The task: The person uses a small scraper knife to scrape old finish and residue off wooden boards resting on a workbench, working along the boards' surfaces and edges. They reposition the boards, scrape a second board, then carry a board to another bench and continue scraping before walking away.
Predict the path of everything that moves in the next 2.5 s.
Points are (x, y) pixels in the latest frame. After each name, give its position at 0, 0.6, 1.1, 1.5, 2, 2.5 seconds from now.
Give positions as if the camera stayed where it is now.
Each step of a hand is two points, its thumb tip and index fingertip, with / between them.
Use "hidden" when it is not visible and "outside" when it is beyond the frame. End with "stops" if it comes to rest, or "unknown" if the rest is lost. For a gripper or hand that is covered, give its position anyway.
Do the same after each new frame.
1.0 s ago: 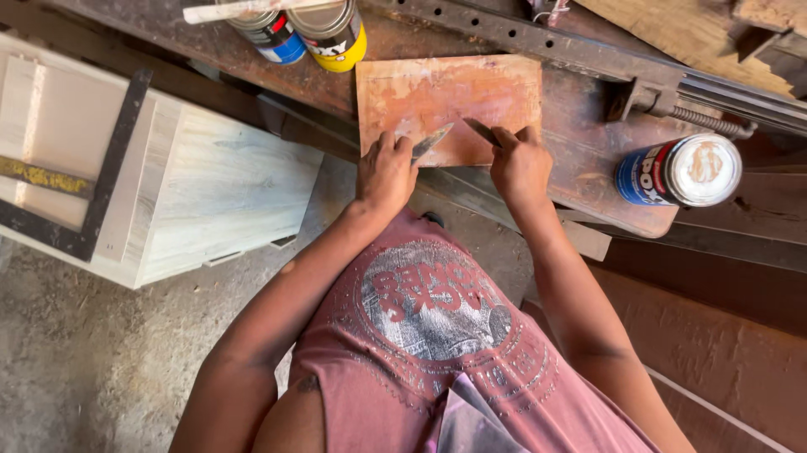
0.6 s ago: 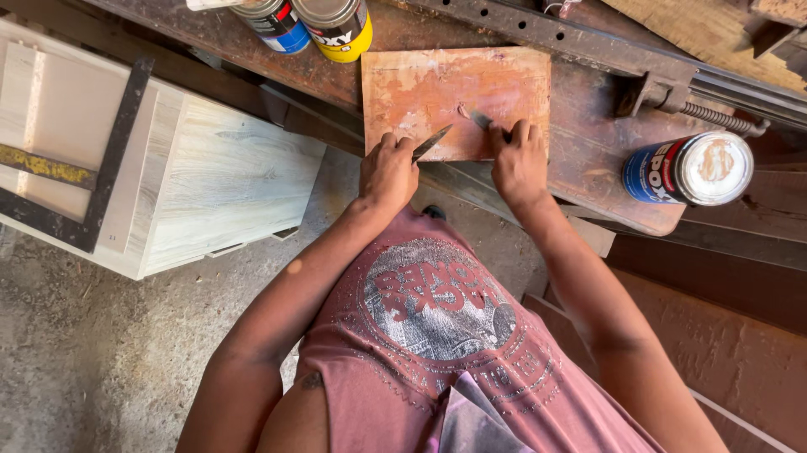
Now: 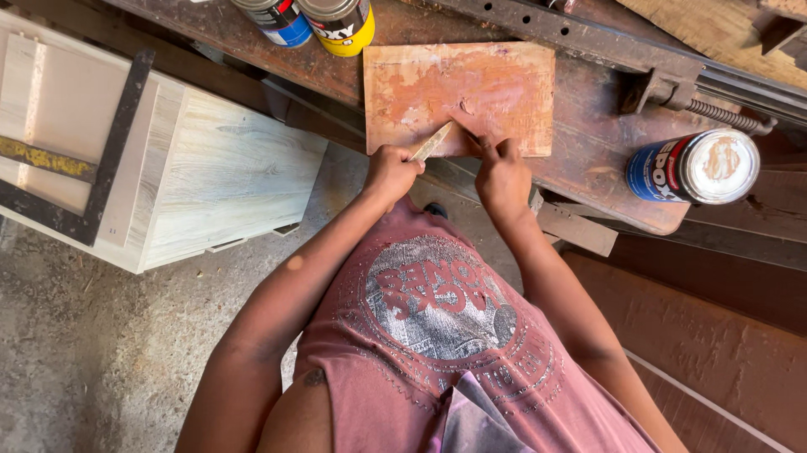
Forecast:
pointed scraper knife with pale residue: (430, 143) (410, 137) (305, 157) (149, 288) (92, 438) outside
small dark scraper knife: (470, 132) (494, 113) (538, 106) hidden hidden hidden
left hand: (423, 163)/(412, 175) (404, 162)/(397, 173) (314, 190)/(318, 194) (181, 299)/(182, 292) (109, 427)/(114, 422) outside
right hand: (486, 162)/(479, 139) (521, 133)/(501, 113) (560, 121)/(549, 113) (304, 187)/(290, 172) (92, 310)/(78, 314) outside

